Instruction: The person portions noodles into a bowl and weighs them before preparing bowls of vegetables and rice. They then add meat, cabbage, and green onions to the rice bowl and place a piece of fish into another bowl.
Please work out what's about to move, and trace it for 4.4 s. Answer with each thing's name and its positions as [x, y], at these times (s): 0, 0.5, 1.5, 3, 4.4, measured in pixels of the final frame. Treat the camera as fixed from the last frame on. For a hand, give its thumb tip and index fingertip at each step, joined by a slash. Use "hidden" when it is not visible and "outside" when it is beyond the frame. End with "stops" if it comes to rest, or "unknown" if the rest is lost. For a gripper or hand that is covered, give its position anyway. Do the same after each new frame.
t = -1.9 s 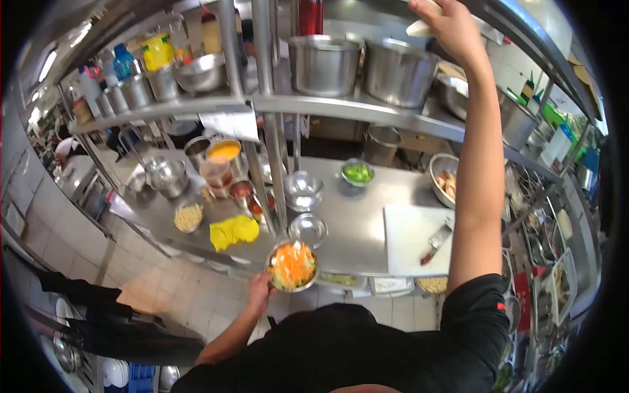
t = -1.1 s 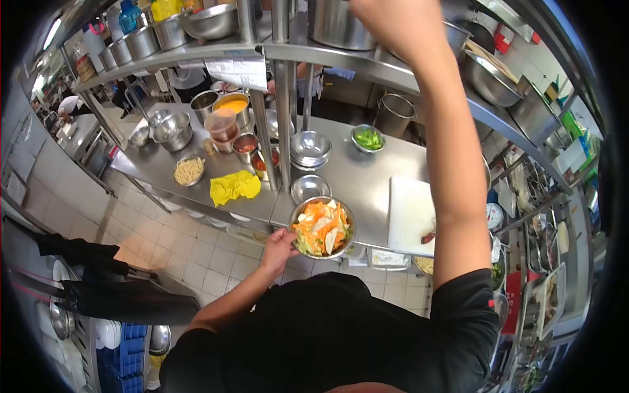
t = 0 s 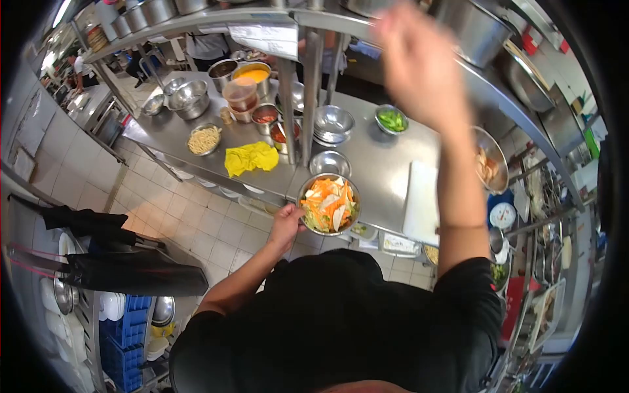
steel bowl of chopped vegetables: [328, 204] [367, 205] [375, 191] stops
pale rectangular vegetable slice: hidden [373, 214] [381, 186] stops
clear plastic noodle bin: hidden hidden [371, 247] [363, 265] [384, 259]
sheet of dried white noodles: hidden hidden hidden [367, 262] [295, 292]
left hand: [304, 209]/[301, 214] [352, 210]/[349, 214] [342, 324]/[343, 322] [370, 265]/[366, 261] [288, 312]/[285, 305]
right hand: [383, 33]/[388, 42] [405, 201]/[406, 195] [370, 263]/[369, 263] [352, 280]/[350, 280] [376, 272]/[378, 265]

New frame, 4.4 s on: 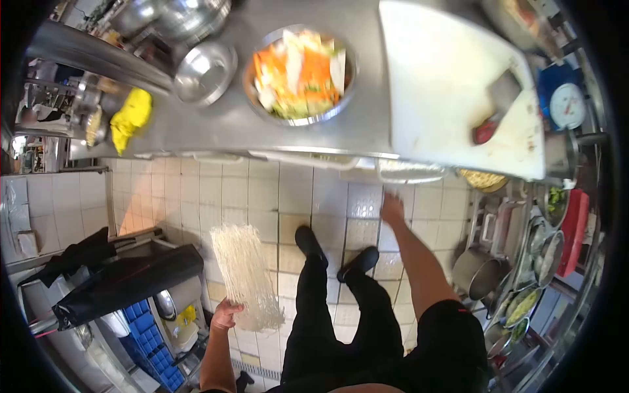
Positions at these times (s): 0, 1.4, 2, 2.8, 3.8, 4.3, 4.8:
steel bowl of chopped vegetables: [300, 75] [300, 75] [285, 76] [266, 64] stops
sheet of dried white noodles: [247, 276] [432, 43] [366, 50] stops
perforated steel colander bowl: hidden hidden hidden [79, 332] [79, 332] [81, 334] [99, 358]
left hand: [242, 308]/[243, 293] [433, 83]/[417, 65] [247, 85]/[252, 90] [121, 139]/[129, 144] [79, 324]/[83, 317] [87, 334]/[90, 333] [111, 377]/[112, 377]
right hand: [384, 208]/[386, 195] [485, 75]/[479, 69] [421, 69]/[421, 60] [416, 28]/[414, 29] [87, 222]/[88, 216] [76, 180]/[77, 177] [83, 256]/[82, 251]

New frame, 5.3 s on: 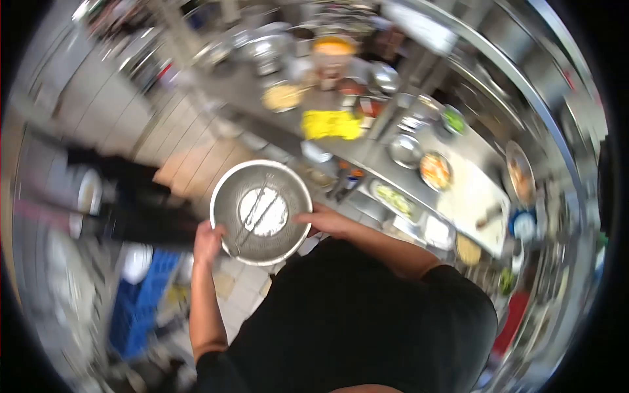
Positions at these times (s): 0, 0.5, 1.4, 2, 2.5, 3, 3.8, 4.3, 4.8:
perforated steel colander bowl: [260, 212] [461, 179] [484, 145] stops
metal tongs: [253, 214] [463, 202] [480, 146] stops
yellow cleaning cloth: [331, 125] [331, 125] [331, 125] [331, 125] [304, 128] [351, 153] [210, 79] [227, 63] [232, 68]
left hand: [224, 232]/[229, 229] [392, 204]/[384, 208] [304, 263]/[294, 273] [344, 155]/[341, 145] [315, 129]/[312, 122] [359, 155]/[362, 142] [201, 76]/[200, 78] [237, 64]/[233, 58] [244, 47]/[243, 44]
right hand: [298, 218]/[295, 210] [471, 200]/[469, 201] [485, 161]/[481, 162] [519, 179]/[515, 181] [397, 181]/[397, 181] [347, 149]/[336, 144] [306, 74]/[300, 76] [279, 90]/[280, 94] [281, 97]/[285, 98]

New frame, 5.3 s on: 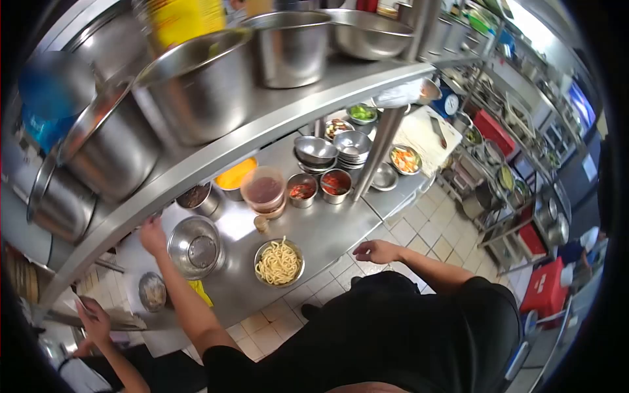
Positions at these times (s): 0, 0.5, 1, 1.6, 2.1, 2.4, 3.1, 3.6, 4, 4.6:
small empty steel bowl: [150, 215] [316, 145] stops
bunch of paper order tickets: [398, 95] [398, 95] [398, 95] [392, 99] [394, 96] [396, 95] [430, 92] [465, 123] [472, 114] hidden
left hand: [159, 217]/[157, 217] [347, 147]/[342, 142] [302, 159]/[292, 149] [365, 101]/[361, 104] [354, 98]/[341, 101] [353, 95]/[344, 99] [401, 92]/[396, 93] [450, 131]/[446, 133] [454, 139]/[450, 142] [456, 169]/[450, 173]
right hand: [358, 259]/[355, 254] [381, 244]/[375, 240] [412, 178]/[411, 168] [420, 86]/[428, 80] [422, 86]/[423, 78] [425, 85]/[427, 77] [426, 100]/[438, 86] [467, 125]/[468, 120] [475, 113]/[478, 110] [466, 125]/[466, 124]

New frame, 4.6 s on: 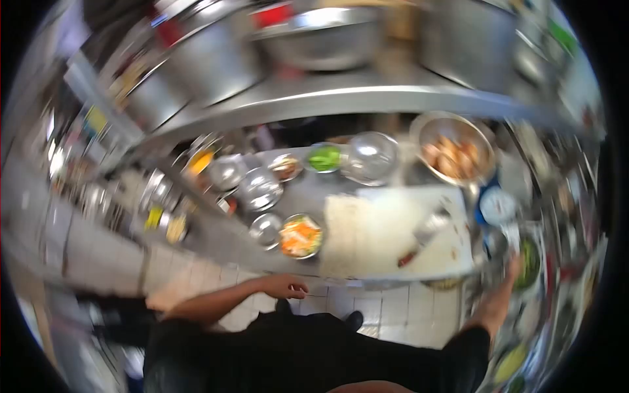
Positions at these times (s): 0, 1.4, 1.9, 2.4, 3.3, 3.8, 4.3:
white paper order ticket: hidden [87, 183] [127, 184] [186, 197] [238, 226] [264, 225] [369, 246]
white paper order ticket: hidden [93, 178] [134, 175] [160, 206] hidden hidden hidden
left hand: [301, 295]/[302, 293] [91, 178]/[93, 177] [113, 184]/[115, 181] [146, 194]/[151, 192] [191, 217]/[194, 216] [223, 222]/[226, 206] [359, 247]/[356, 220]
right hand: [511, 252]/[517, 250] [105, 180]/[108, 176] [135, 176]/[139, 172] [165, 208]/[169, 203] [204, 232]/[204, 229] [235, 233]/[237, 226] [373, 262]/[384, 245]

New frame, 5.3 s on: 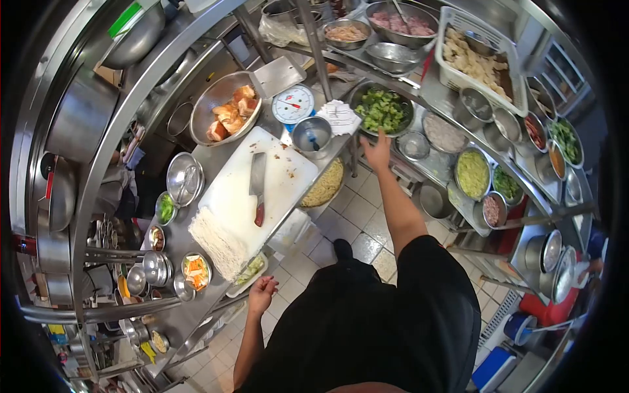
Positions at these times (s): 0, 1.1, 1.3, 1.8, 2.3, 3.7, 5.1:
round steel strainer bowl: hidden [574, 187] [570, 180] [599, 212] [599, 221] hidden [590, 205]
yellow scoop bowl: hidden hidden hidden [584, 229] [579, 228] [587, 189] [578, 226]
left hand: [273, 282]/[273, 279] [508, 269]/[505, 269] [560, 280]/[556, 277] [581, 233]/[579, 222] [581, 218]/[581, 212] [587, 189]/[588, 184] [577, 219]/[580, 220]
right hand: [362, 144]/[379, 132] [580, 199]/[577, 199] [573, 186]/[569, 190] unknown

